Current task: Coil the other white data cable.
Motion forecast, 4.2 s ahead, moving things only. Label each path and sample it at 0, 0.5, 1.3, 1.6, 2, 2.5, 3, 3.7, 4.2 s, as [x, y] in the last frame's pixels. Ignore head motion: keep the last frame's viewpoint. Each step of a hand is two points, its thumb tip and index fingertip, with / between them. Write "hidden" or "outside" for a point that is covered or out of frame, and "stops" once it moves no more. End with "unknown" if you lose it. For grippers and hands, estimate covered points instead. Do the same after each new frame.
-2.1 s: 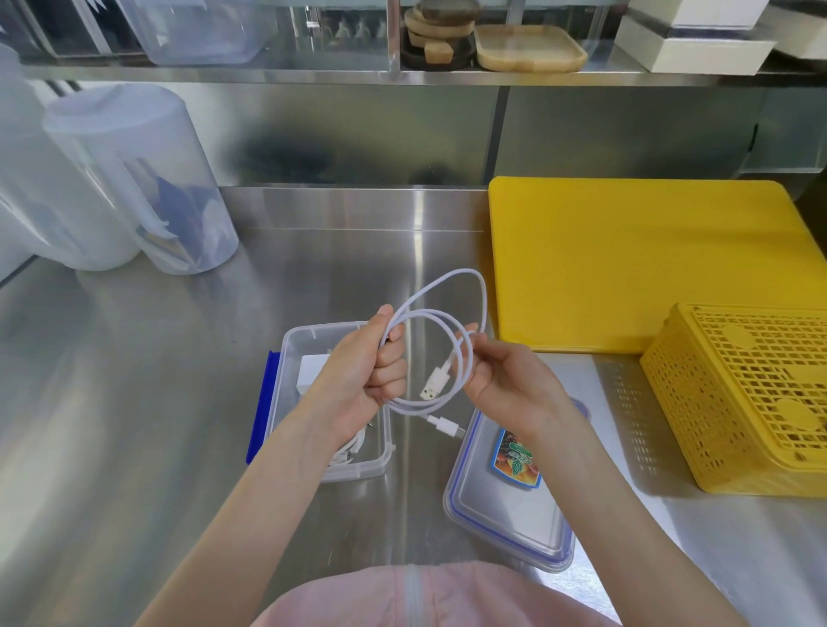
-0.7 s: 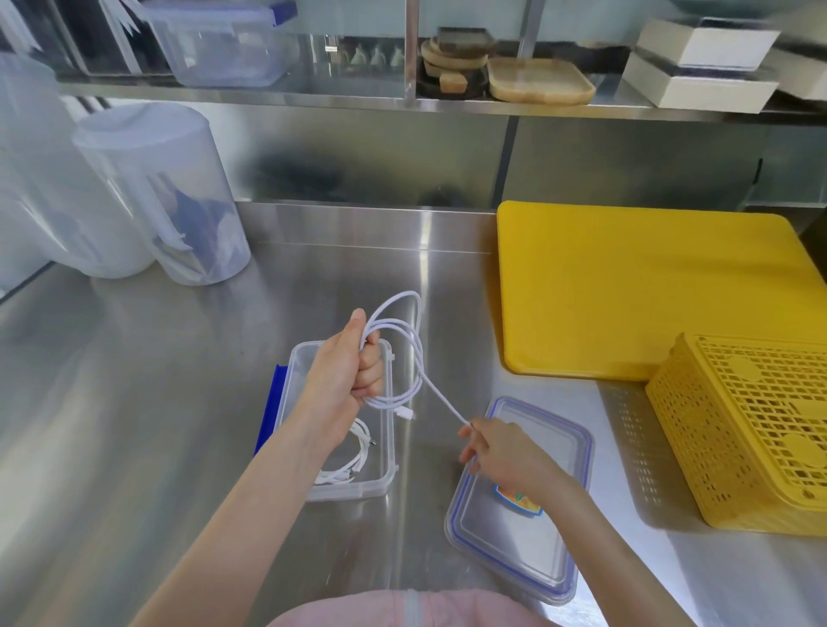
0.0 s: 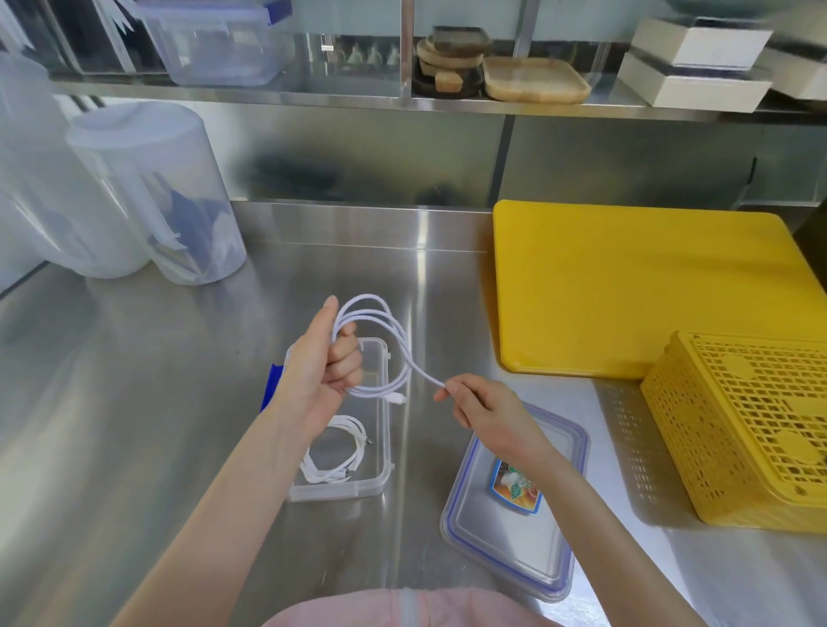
white USB data cable: [372, 346] [394, 351] [415, 450] [411, 404] [382, 359] [380, 356] [415, 379] [410, 368] [364, 337]
left hand: [330, 295]/[337, 333] [362, 306]/[356, 340] [436, 389]/[430, 431] [404, 353]/[401, 386] [355, 306]/[345, 345] [351, 317]/[339, 352] [381, 338]/[369, 378] [372, 325]/[376, 364] [314, 284]/[325, 323]
right hand: [454, 381]/[439, 401] [430, 385]/[423, 366] [428, 401]/[417, 403] [439, 387]/[440, 328] [433, 406]/[419, 414] [448, 394]/[441, 419] [465, 345]/[450, 367] [418, 399]/[402, 395] [463, 411]/[439, 430]

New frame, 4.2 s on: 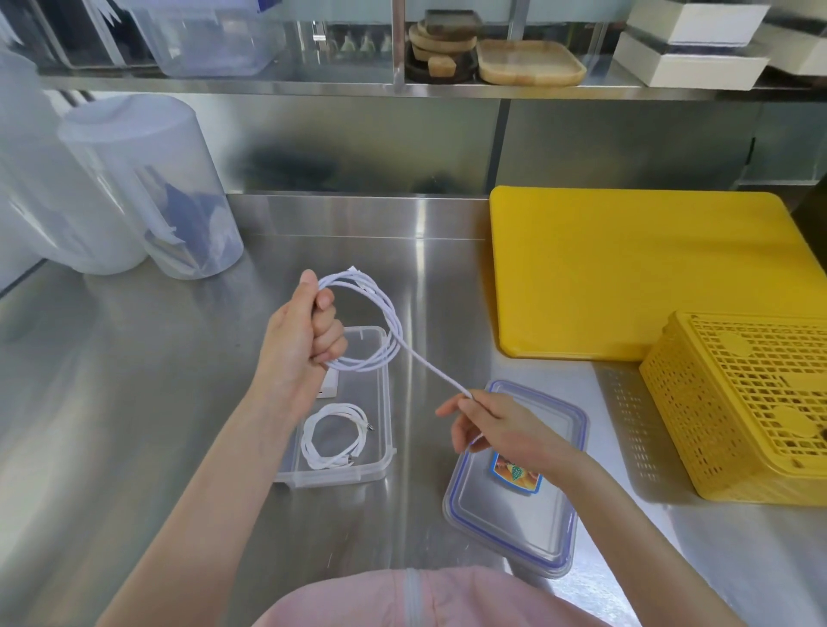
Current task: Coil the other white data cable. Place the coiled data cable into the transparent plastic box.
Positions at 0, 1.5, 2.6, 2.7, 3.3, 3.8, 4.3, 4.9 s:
white USB data cable: [362, 322] [413, 377] [408, 368] [398, 362] [372, 401] [330, 407] [337, 429] [332, 422]
left hand: [310, 270]/[322, 308] [402, 323]/[386, 368] [379, 314]/[377, 358] [373, 313]/[374, 356] [337, 375]/[343, 383] [293, 391]/[290, 383] [296, 406]/[297, 403] [385, 382]/[387, 357]
right hand: [462, 394]/[439, 413] [443, 340]/[416, 337] [421, 373]/[404, 359] [428, 370]/[410, 361] [409, 381]/[398, 370] [361, 392]/[352, 376] [359, 415]/[363, 404] [408, 392]/[404, 359]

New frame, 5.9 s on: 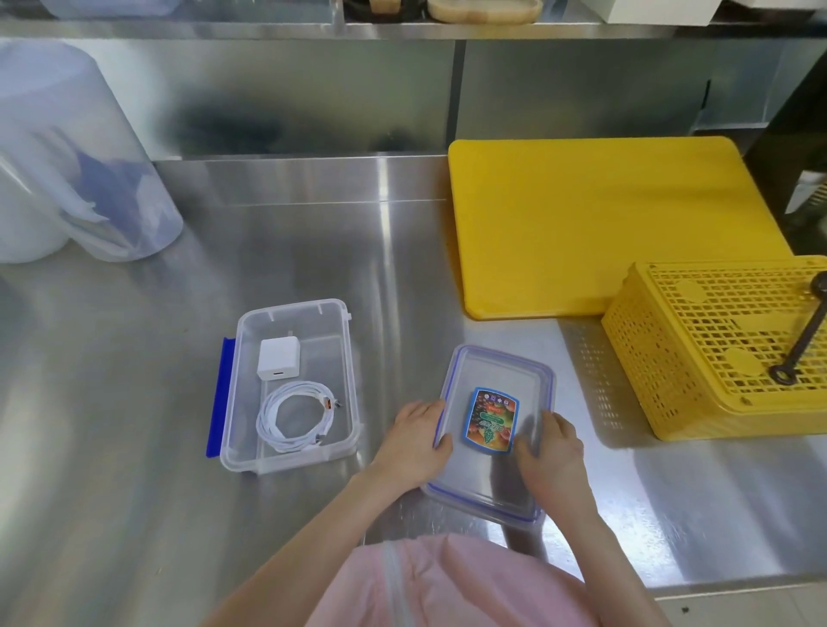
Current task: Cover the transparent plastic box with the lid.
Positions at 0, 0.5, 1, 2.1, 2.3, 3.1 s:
clear plastic lid with blue rim and colorful sticker: [490, 432] [465, 394] [344, 344] [283, 381] stops
left hand: [446, 425]/[445, 389] [418, 391]/[417, 344] [292, 363]/[295, 326] [232, 403]/[225, 376] [236, 401]/[224, 384] [229, 402]/[217, 375]
right hand: [517, 441]/[537, 424] [506, 403]/[514, 373] [390, 333]/[391, 290] [332, 383]/[333, 338] stops

